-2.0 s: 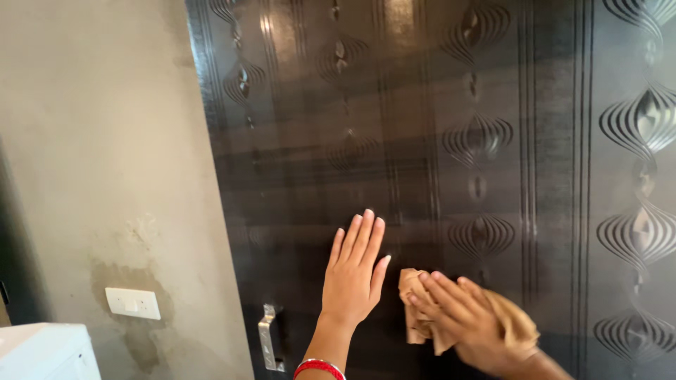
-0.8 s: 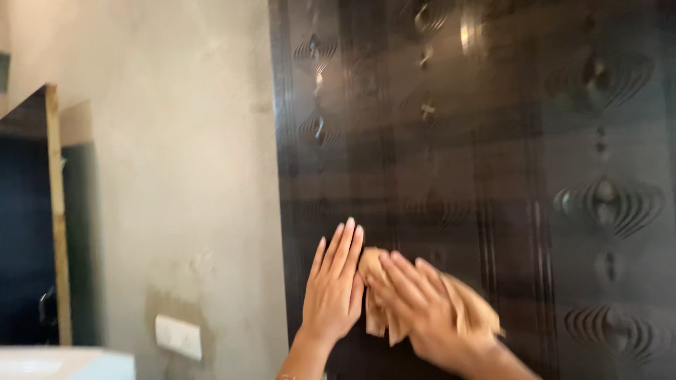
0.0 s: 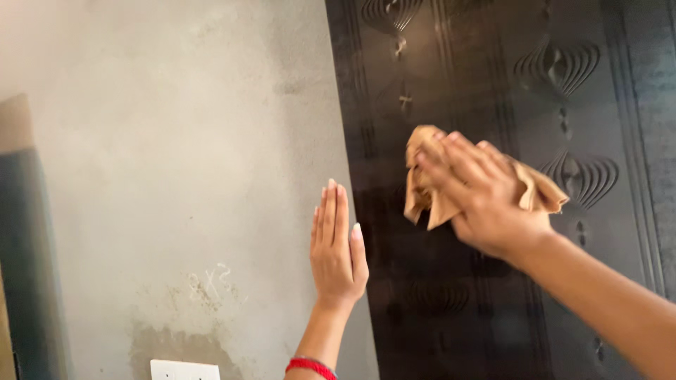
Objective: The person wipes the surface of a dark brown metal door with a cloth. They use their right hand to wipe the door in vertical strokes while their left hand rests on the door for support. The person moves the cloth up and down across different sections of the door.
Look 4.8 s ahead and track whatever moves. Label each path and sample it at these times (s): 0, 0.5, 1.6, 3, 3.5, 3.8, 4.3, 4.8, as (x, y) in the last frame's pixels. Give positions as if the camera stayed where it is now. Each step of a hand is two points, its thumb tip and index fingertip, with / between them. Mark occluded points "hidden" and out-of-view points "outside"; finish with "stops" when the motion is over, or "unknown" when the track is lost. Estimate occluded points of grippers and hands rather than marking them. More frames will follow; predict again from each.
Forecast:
tan cleaning cloth: (467, 179) (422, 365) outside outside outside outside (388, 36) (403, 129)
left hand: (355, 227)/(342, 189) (370, 244)/(361, 204) (451, 254)/(438, 209) (407, 54)/(370, 17) (408, 47)/(373, 11) (404, 44)/(372, 2) (331, 8)/outside (389, 33)/(367, 4)
right hand: (452, 204)/(421, 160) outside/(369, 355) outside outside outside outside (375, 65)/(346, 34) (393, 161)/(373, 150)

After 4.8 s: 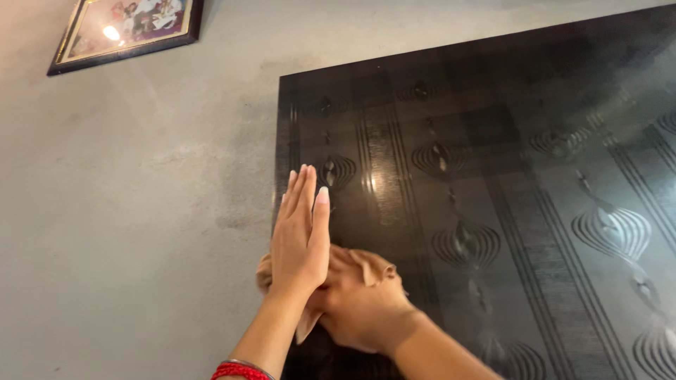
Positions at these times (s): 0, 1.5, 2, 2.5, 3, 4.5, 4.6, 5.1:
tan cleaning cloth: (336, 280) (641, 219) (423, 216) (321, 340) (446, 294) outside outside outside
left hand: (321, 194)/(308, 168) (358, 239)/(333, 202) (328, 226)/(314, 193) (319, 263)/(308, 222) (371, 275)/(348, 236) (396, 322)/(380, 269) (397, 329)/(381, 275) (403, 363)/(383, 306)
right hand: (323, 316)/(304, 300) (596, 225)/(592, 174) (407, 244)/(393, 211) outside/(290, 339) (442, 318)/(410, 283) outside outside outside

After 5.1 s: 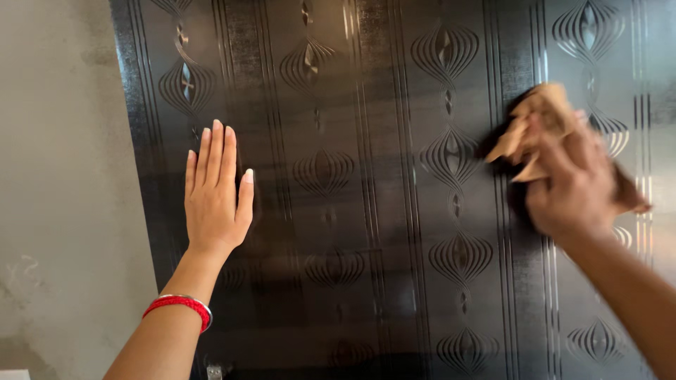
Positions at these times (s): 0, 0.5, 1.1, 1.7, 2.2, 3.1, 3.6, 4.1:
tan cleaning cloth: (555, 146) (450, 122) (231, 265) (265, 348) (213, 325) (535, 205) (397, 263) outside
left hand: (247, 173)/(227, 130) (239, 175)/(218, 134) (158, 247)/(148, 206) (119, 295)/(119, 253) (127, 289)/(127, 246) (238, 238)/(219, 203) (247, 248)/(232, 213) (256, 341)/(249, 293)
right hand: (541, 166)/(532, 123) (448, 153)/(437, 131) (216, 281)/(190, 256) (270, 362)/(220, 354) (204, 348)/(168, 326) (509, 221)/(528, 173) (394, 278)/(383, 239) outside

